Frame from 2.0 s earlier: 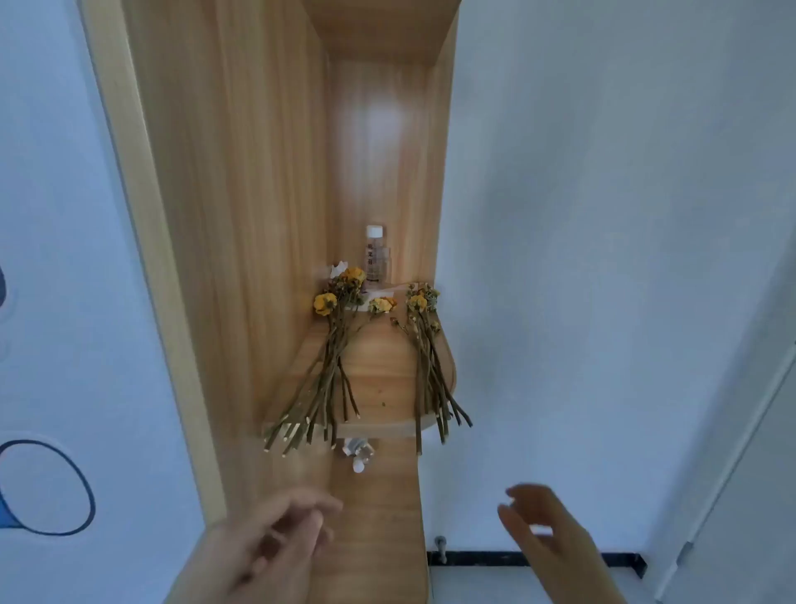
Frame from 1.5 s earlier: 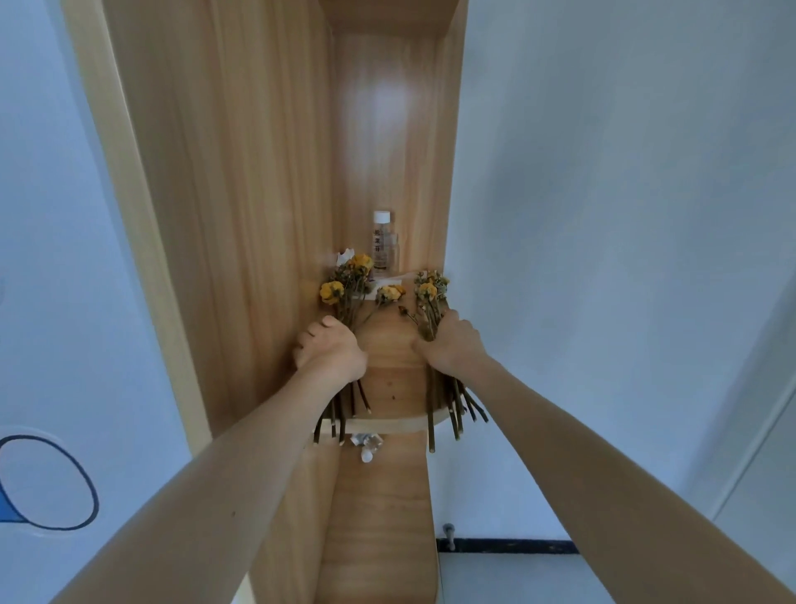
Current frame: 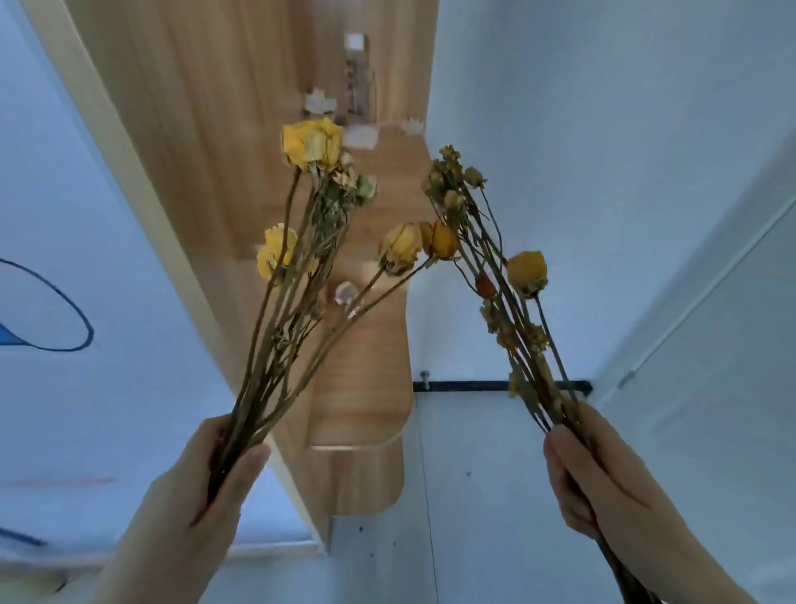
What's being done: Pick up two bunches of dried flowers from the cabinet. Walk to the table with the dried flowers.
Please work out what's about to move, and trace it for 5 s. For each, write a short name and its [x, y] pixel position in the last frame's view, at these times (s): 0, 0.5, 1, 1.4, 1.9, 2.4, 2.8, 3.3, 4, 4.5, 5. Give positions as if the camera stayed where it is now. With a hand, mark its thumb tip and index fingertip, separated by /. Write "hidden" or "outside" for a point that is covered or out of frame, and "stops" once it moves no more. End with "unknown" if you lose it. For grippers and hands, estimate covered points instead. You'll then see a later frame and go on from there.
bunch of dried yellow flowers: [291, 365] [273, 571] outside outside outside outside hidden hidden hidden hidden hidden
slim bunch of dried flowers: [545, 386] [504, 588] outside outside outside hidden hidden hidden hidden hidden hidden
right hand: [551, 430]/[548, 450] outside outside outside outside unknown

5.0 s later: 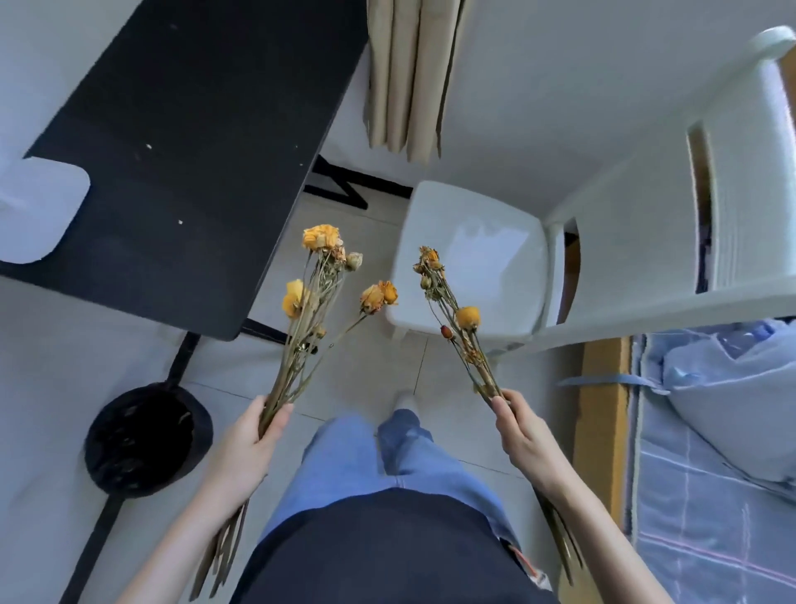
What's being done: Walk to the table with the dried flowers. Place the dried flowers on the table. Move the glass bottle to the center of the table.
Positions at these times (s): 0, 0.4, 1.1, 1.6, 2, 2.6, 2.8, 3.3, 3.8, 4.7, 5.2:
bunch of dried yellow flowers: [279, 396] [274, 324] [160, 227] [186, 147] [212, 37] [239, 26] [254, 32] [269, 44] hidden hidden hidden
slim bunch of dried flowers: [494, 394] [476, 316] [358, 166] [326, 70] outside [263, 10] [268, 24] [276, 34] hidden hidden hidden
clear glass bottle with petals: hidden hidden outside outside outside outside outside outside outside outside [178, 3]
left hand: [292, 407]/[290, 421] [286, 332]/[291, 337] [175, 225]/[182, 232] [198, 141]/[204, 151] [219, 27]/[229, 42] [245, 18]/[240, 29] [263, 24]/[260, 36] [232, 17]/[231, 50] outside outside [224, 10]/[159, 6]
right hand: [494, 399]/[485, 403] [476, 314]/[468, 323] [352, 156]/[354, 174] [321, 52]/[327, 75] outside/[285, 0] [250, 4]/[246, 6] [256, 20]/[252, 23] [254, 5]/[254, 16] outside outside outside

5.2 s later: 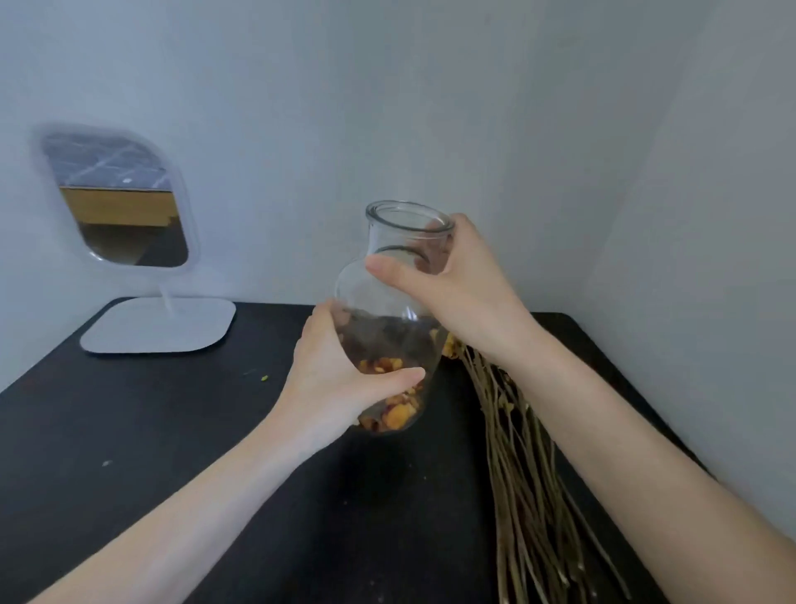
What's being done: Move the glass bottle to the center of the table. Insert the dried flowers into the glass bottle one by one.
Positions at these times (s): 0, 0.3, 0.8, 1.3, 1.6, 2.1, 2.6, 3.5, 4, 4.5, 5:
clear glass bottle with petals: [393, 321] [320, 399] [318, 429] [308, 442] stops
large dried yellow rose: hidden hidden hidden hidden hidden hidden [501, 395] [472, 397] [484, 380] [530, 344] hidden
dried stem with pink buds: hidden hidden hidden hidden hidden hidden hidden hidden [508, 364] [558, 326] [575, 103]
left hand: [423, 371]/[363, 307] [354, 464]/[293, 386] [346, 515]/[290, 406] [298, 559]/[238, 436] [507, 503]/[518, 483] [496, 390]/[480, 398] [484, 378]/[483, 395] [452, 371]/[456, 387] [462, 362]/[466, 377] [491, 329]/[501, 348] outside
right hand: [367, 258]/[405, 224] [279, 349]/[331, 300] [270, 400]/[332, 343] [299, 390]/[360, 312] [478, 351]/[496, 324] [511, 392]/[527, 397] [518, 397]/[526, 409] [472, 390]/[484, 404] [510, 359]/[513, 377] [550, 296]/[546, 312] [577, 75]/[564, 90]

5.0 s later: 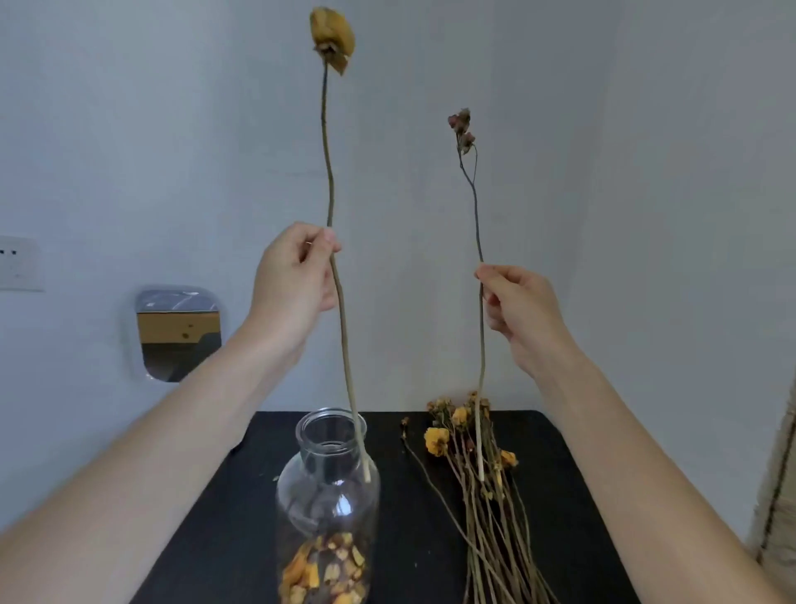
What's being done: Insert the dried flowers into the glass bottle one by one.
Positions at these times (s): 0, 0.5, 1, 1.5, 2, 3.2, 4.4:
large dried yellow rose: [331, 243] [281, 243] [310, 359] [301, 363] stops
dried stem with pink buds: [481, 280] [429, 263] [453, 236] [422, 267] [371, 347] [378, 370] [378, 370]
dried stem with tiny orange bud: [458, 523] [458, 523] [458, 523] [458, 523] [458, 523] [458, 523] [446, 499]
left hand: [323, 230]/[336, 249] [279, 255]/[292, 271] [315, 373]/[315, 380] [331, 461]/[330, 413] [352, 479]/[350, 425] [309, 462]/[295, 451] [439, 464]/[443, 482]
right hand: [478, 268]/[472, 275] [431, 249]/[426, 258] [450, 240]/[446, 249] [418, 278]/[415, 288] [355, 375]/[357, 379] [395, 377]/[397, 373] [476, 475]/[483, 497]

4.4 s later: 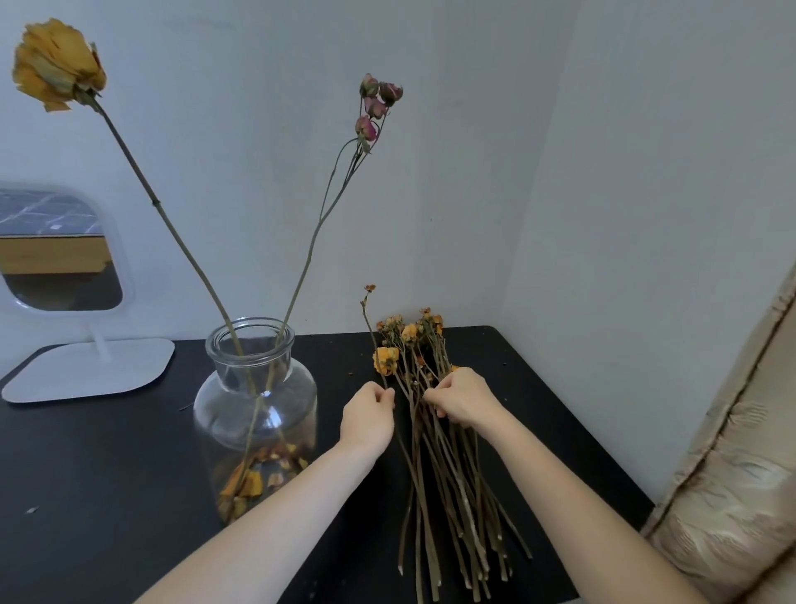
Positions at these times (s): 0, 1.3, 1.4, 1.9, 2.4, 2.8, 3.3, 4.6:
dried stem with tiny orange bud: [393, 417] [123, 93] [102, 73] [221, 232] [257, 275] stops
dried orange-yellow rose: [430, 396] [415, 249] [406, 240] [405, 227] [426, 128] [410, 119] [306, 292] [296, 318]
left hand: [386, 383]/[391, 401] [81, 71]/[114, 113] [39, 33]/[76, 74] [201, 232]/[215, 254] [195, 324]/[178, 330] [277, 387]/[263, 335] [279, 386]/[268, 331] [384, 485]/[390, 461]
right hand: [426, 391]/[432, 412] [415, 216]/[405, 223] [408, 209]/[399, 216] [405, 200]/[395, 210] [421, 128]/[407, 144] [399, 118]/[384, 134] [283, 295]/[285, 298] [375, 300]/[376, 300]

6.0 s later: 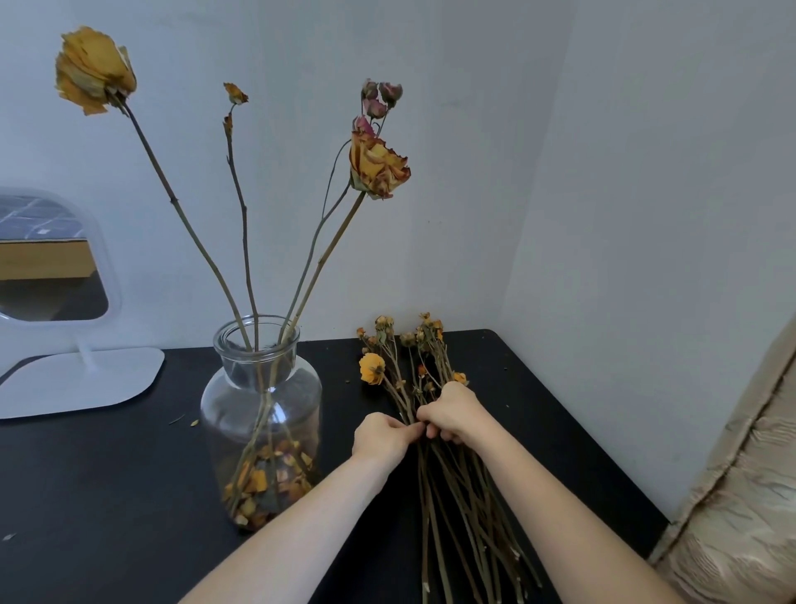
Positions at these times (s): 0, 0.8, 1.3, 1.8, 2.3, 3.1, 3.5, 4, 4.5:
dried stem with pale bud cluster: [414, 423] [412, 419] [394, 432] [393, 450] [396, 438] [417, 405] [345, 364] outside [138, 146]
small dried yellow flower stem: hidden hidden hidden hidden [446, 402] [482, 337] [479, 282] [433, 241] [420, 251]
left hand: [423, 420]/[421, 441] [412, 380]/[411, 401] [397, 393]/[391, 415] [397, 421]/[392, 444] [399, 409]/[396, 434] [422, 386]/[424, 409] [349, 366]/[358, 399] outside/[56, 43] [147, 166]/[175, 194]
right hand: [425, 416]/[426, 428] [462, 398]/[466, 414] [444, 404]/[455, 410] [408, 429]/[426, 429] [440, 394]/[443, 403] [479, 317]/[465, 324] [484, 257]/[467, 260] [434, 221]/[419, 229] [423, 230]/[408, 235]

